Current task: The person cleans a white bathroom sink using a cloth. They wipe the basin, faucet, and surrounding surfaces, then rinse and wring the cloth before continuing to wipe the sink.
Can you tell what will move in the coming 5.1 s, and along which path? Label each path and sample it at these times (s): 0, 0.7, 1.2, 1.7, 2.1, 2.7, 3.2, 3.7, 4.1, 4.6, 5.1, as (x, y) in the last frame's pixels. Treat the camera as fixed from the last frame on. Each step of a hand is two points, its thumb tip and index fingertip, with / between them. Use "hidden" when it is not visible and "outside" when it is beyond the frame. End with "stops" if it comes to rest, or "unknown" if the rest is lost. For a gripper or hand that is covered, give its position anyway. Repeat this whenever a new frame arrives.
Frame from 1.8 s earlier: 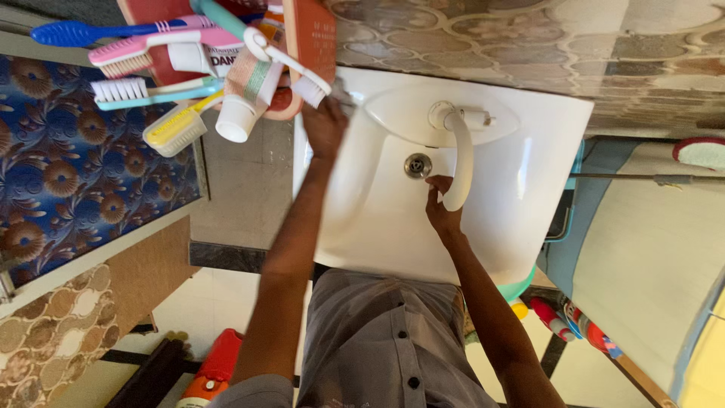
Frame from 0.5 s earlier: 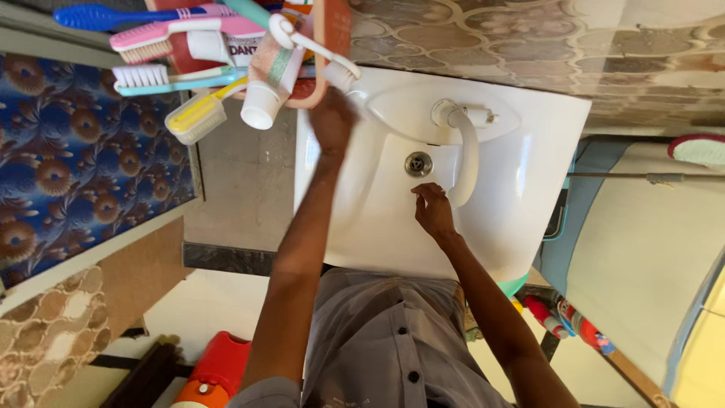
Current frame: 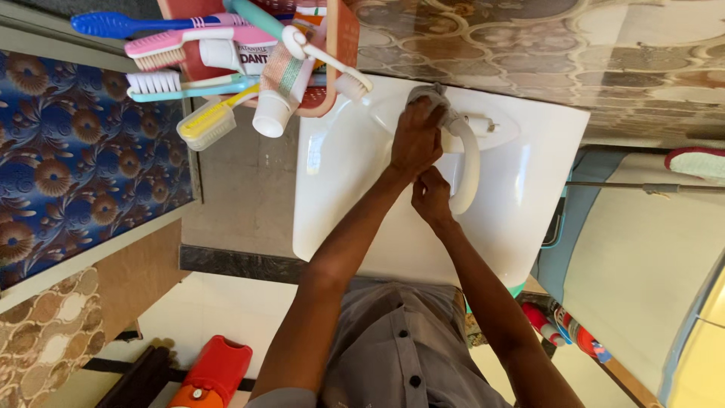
grey cleaning cloth: (426, 96) (351, 96) (344, 102) (275, 115) (416, 120) (477, 123) (496, 139) (519, 142) (533, 111) (518, 116) (557, 130)
left hand: (433, 133)/(438, 105) (300, 139)/(300, 106) (282, 133)/(267, 118) (258, 133)/(256, 119) (369, 136)/(381, 118) (392, 137)/(406, 120) (391, 135)/(411, 116) (394, 138)/(413, 118) (405, 134)/(413, 106) (421, 142)/(424, 105) (414, 144)/(425, 103)
right hand: (420, 180)/(418, 179) (333, 110)/(345, 87) (324, 118)/(332, 97) (270, 153)/(266, 144) (400, 154)/(398, 134) (470, 147)/(485, 131) (495, 128)/(485, 112) (512, 145)/(517, 134) (502, 125)/(520, 109) (506, 139)/(511, 120) (554, 139)/(564, 122)

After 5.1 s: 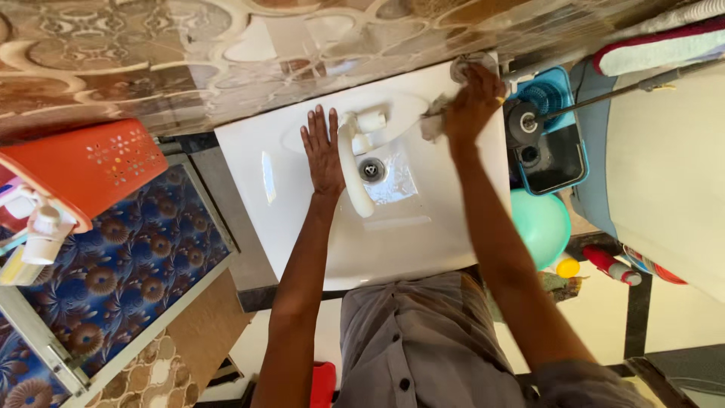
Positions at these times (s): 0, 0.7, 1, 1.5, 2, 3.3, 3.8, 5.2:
grey cleaning cloth: (462, 85) (434, 102) (424, 111) (492, 71) (380, 102) (438, 81) (406, 103) (437, 85)
right hand: (464, 94)/(464, 74) (439, 99)/(435, 83) (431, 134)/(417, 102) (494, 86)/(508, 63) (395, 125)/(391, 105) (424, 96)/(441, 77) (397, 116)/(404, 95) (448, 96)/(433, 82)

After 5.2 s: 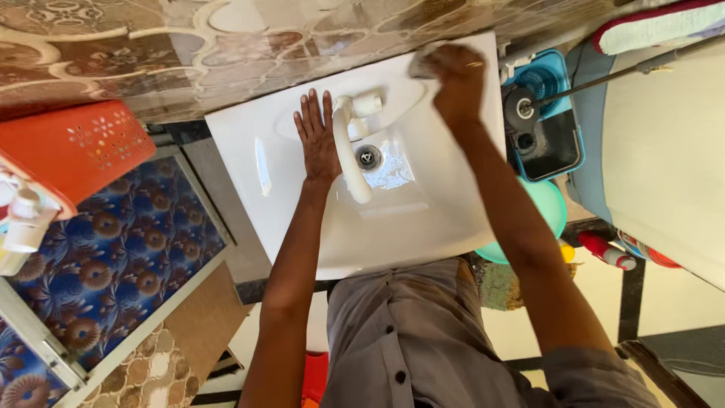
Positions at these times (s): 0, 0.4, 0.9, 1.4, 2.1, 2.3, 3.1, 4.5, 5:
grey cleaning cloth: (432, 61) (455, 56) (382, 126) (340, 138) (304, 96) (307, 99) (238, 124) (303, 96) (339, 100)
left hand: (343, 137)/(321, 95) (341, 131)/(320, 94) (334, 137)/(322, 100) (288, 142)/(295, 121) (313, 129)/(303, 101) (320, 128)/(303, 96) (227, 135)/(222, 122) (316, 97)/(314, 95) (342, 111)/(337, 95)
right hand: (443, 73)/(427, 58) (439, 93)/(434, 57) (362, 144)/(372, 114) (326, 153)/(341, 128) (295, 137)/(315, 101) (314, 149)/(320, 117) (341, 184)/(328, 182) (363, 197)/(353, 198) (372, 192)/(362, 192)

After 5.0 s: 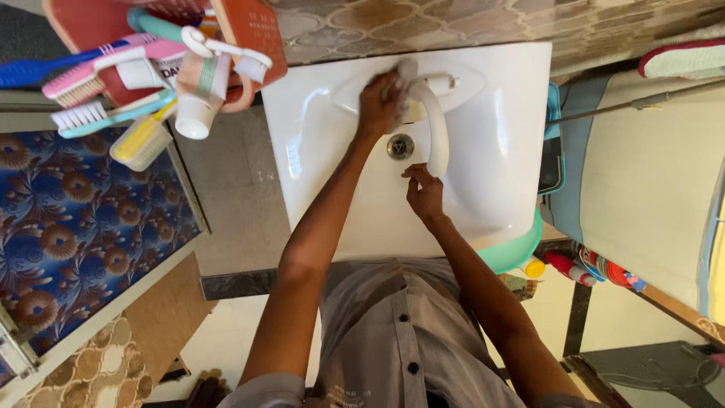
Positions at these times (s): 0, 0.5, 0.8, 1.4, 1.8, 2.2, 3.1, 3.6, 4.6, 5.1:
grey cleaning cloth: (403, 79) (439, 107) (426, 87) (432, 127) (427, 168) (466, 166) (427, 103) (428, 75) (450, 99) (382, 66)
left hand: (404, 91)/(401, 74) (435, 103)/(436, 100) (416, 78)/(421, 78) (437, 140)/(439, 135) (433, 191)/(438, 184) (450, 167)/(448, 148) (411, 99)/(410, 69) (404, 98)/(403, 76) (389, 91)/(392, 74) (388, 103)/(389, 92)
right hand: (415, 178)/(406, 175) (423, 179)/(412, 177) (432, 178)/(424, 177) (452, 181)/(443, 181) (466, 167)/(458, 165) (468, 169)/(461, 146) (438, 120)/(431, 102) (433, 88)/(444, 58) (441, 98)/(458, 100) (415, 91)/(412, 79)

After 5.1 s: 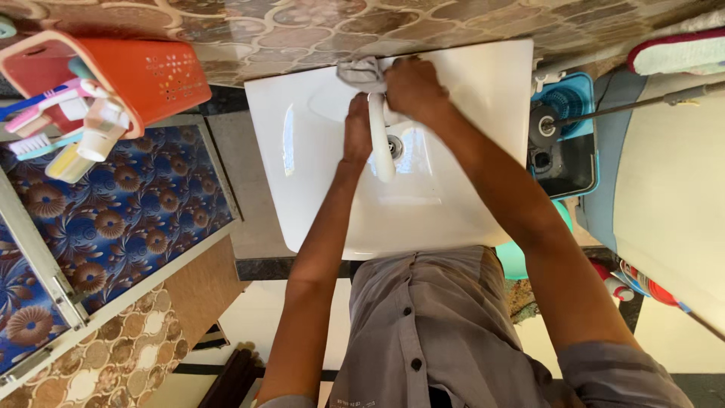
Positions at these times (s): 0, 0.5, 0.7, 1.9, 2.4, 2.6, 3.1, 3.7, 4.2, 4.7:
grey cleaning cloth: (365, 75) (448, 67) (440, 89) (271, 150) (305, 235) (279, 189) (326, 231) (305, 143) (327, 118) (373, 124)
left hand: (375, 110)/(376, 99) (358, 115)/(358, 92) (350, 130)/(355, 101) (262, 166)/(266, 154) (277, 225)/(278, 210) (268, 220)/(264, 201) (274, 216)/(275, 202) (307, 182)/(297, 161) (319, 167)/(314, 148) (319, 168)/(313, 151)
right hand: (397, 97)/(396, 85) (445, 105)/(444, 64) (430, 115)/(439, 82) (282, 156)/(263, 152) (306, 251)/(296, 247) (285, 188)/(268, 178) (303, 245)/(291, 238) (311, 145)/(300, 133) (346, 122)/(343, 110) (375, 136)/(381, 133)

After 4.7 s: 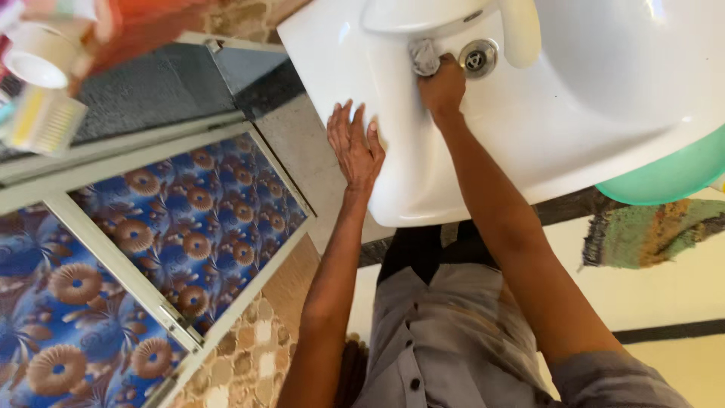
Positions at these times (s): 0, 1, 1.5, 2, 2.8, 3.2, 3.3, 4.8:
grey cleaning cloth: (425, 58) (418, 53) (394, 145) (382, 59) (334, 41) (391, 151) (406, 152) (519, 143)
left hand: (373, 121)/(362, 104) (372, 121)/(367, 106) (359, 127)/(351, 104) (354, 127)/(341, 105) (335, 138)/(329, 110) (334, 139)/(325, 111) (335, 139)/(326, 110) (347, 125)/(335, 98)
right hand: (431, 71)/(436, 65) (426, 66)/(424, 55) (392, 167)/(396, 151) (397, 63)/(392, 44) (344, 56)/(328, 35) (378, 169)/(367, 151) (378, 172)/(369, 156) (513, 153)/(503, 137)

